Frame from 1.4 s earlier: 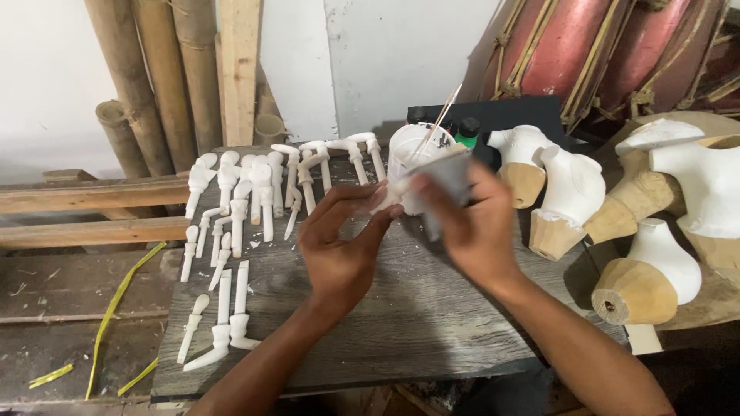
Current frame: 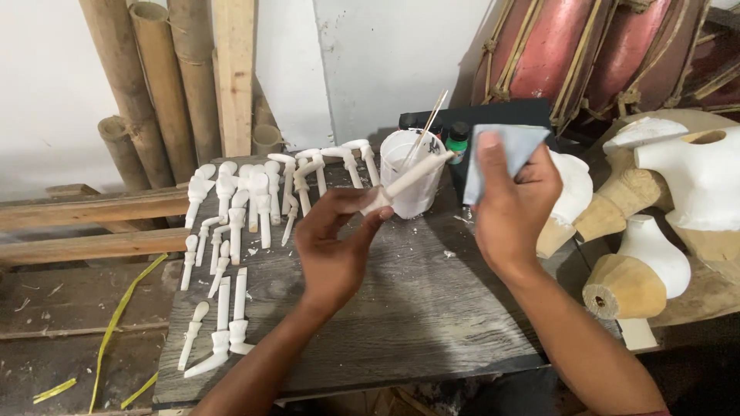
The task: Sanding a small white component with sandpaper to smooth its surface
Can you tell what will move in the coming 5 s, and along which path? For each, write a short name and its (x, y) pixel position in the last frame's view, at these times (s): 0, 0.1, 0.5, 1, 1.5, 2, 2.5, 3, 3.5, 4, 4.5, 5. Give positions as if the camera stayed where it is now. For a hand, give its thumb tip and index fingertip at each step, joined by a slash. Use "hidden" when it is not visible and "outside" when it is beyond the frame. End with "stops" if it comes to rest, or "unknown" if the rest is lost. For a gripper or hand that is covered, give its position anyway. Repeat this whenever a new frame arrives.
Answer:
folded gray sandpaper: (504, 155) (508, 155) (472, 165) (473, 171) (492, 171) (487, 174) (481, 172) (470, 170) (482, 169) (467, 175) (478, 171) (466, 177)
left hand: (387, 210)/(375, 197) (387, 204)/(375, 191) (391, 208)/(380, 198) (394, 212)/(381, 202) (383, 206)/(380, 196) (399, 214)/(390, 203) (401, 216)/(390, 207) (391, 212)/(378, 208) (398, 216)/(383, 211) (398, 213)/(387, 214) (401, 218)/(390, 217) (382, 204)/(372, 199)
right hand: (488, 139)/(484, 157) (499, 144)/(491, 162) (453, 153)/(462, 161) (450, 160)/(451, 163) (480, 153)/(470, 164) (459, 154)/(469, 161) (456, 153)/(471, 164) (448, 158)/(463, 166) (480, 149)/(474, 159) (452, 159)/(462, 172) (469, 150)/(465, 148) (459, 155)/(452, 169)

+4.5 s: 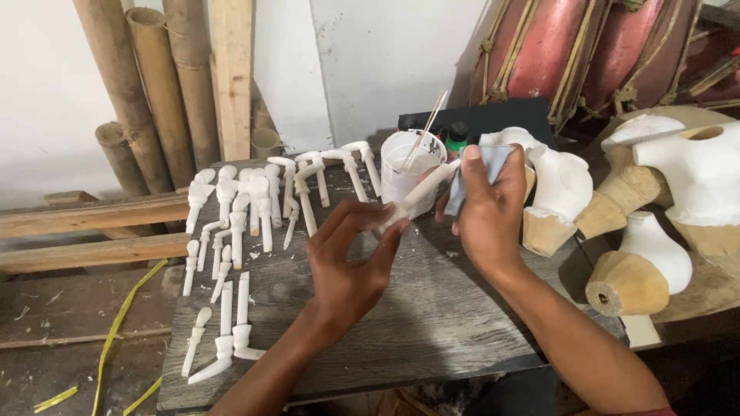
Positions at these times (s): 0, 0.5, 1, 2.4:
white carved puppet arm: (416, 194) (402, 189) (399, 189) (417, 177)
folded gray sandpaper: (480, 171) (468, 178) (466, 177) (444, 190)
left hand: (404, 219)/(394, 218) (385, 206)/(375, 201) (374, 204)/(386, 203) (392, 205)/(385, 191)
right hand: (471, 150)/(467, 149) (461, 156)/(455, 169) (441, 162)/(460, 176) (420, 183)/(442, 186)

